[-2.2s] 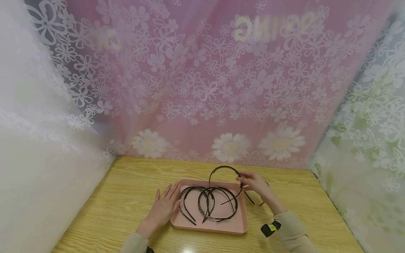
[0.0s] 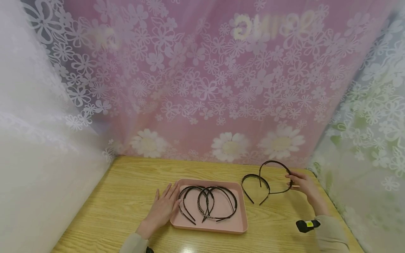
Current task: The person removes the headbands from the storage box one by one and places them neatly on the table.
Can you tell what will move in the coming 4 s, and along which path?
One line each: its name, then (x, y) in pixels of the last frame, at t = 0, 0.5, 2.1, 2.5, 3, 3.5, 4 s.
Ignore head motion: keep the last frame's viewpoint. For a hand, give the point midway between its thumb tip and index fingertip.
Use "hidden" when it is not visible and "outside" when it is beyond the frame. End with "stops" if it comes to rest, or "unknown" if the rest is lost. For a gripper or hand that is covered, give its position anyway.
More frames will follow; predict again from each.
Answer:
black toothed headband: (276, 176) (288, 178) hidden (294, 193) stops
right hand: (291, 174) (304, 175) unknown

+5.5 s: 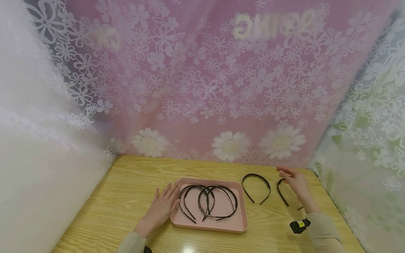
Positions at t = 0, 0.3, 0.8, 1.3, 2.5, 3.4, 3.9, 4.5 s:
black wavy-toothed headband: (217, 202) (217, 202) (217, 202) (217, 202) (216, 202) (215, 197) (222, 185) (238, 181)
right hand: (282, 168) (275, 167) (262, 165) (246, 167) (226, 188) (229, 185) (240, 177) (256, 175)

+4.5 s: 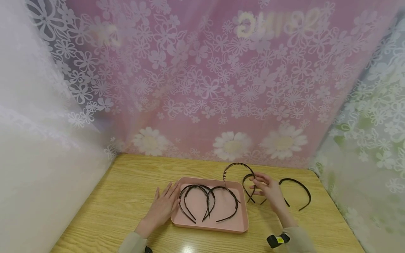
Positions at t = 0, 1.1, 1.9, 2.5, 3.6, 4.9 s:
black wavy-toothed headband: (239, 181) (263, 190) (267, 212) (266, 225) (269, 229) (266, 226)
right hand: (257, 175) (280, 188) (286, 210) (285, 222) (288, 225) (287, 206)

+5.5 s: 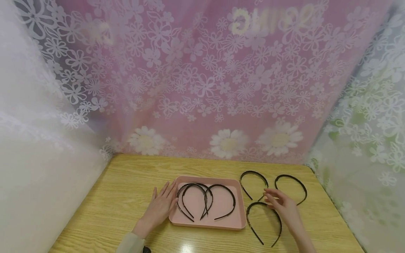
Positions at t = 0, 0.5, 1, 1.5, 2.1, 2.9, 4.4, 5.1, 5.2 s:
black comb-toothed headband: (220, 201) (220, 201) (220, 201) (220, 201) (219, 201) (217, 206) (215, 205) (224, 196) (226, 195)
right hand: (269, 190) (250, 183) (234, 183) (228, 186) (227, 188) (228, 193) (229, 189) (237, 179) (239, 178)

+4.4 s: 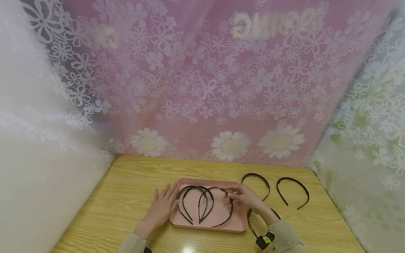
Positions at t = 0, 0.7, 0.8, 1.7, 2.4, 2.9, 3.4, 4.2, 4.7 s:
black comb-toothed headband: (216, 207) (225, 198) (227, 197) (248, 190) (266, 190) (282, 195) (291, 200) (306, 210) (307, 223)
right hand: (230, 190) (238, 181) (240, 180) (262, 174) (279, 177) (296, 181) (306, 187) (316, 193) (313, 202)

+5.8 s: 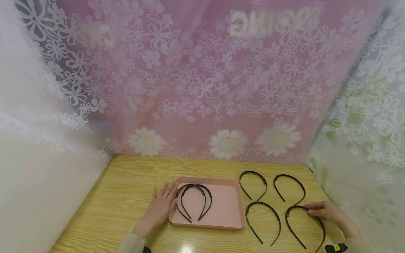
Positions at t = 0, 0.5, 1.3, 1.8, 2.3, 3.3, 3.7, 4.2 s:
right hand: (308, 208) (308, 208) (301, 188) (281, 185) (264, 186) (240, 196) (239, 198) (239, 199)

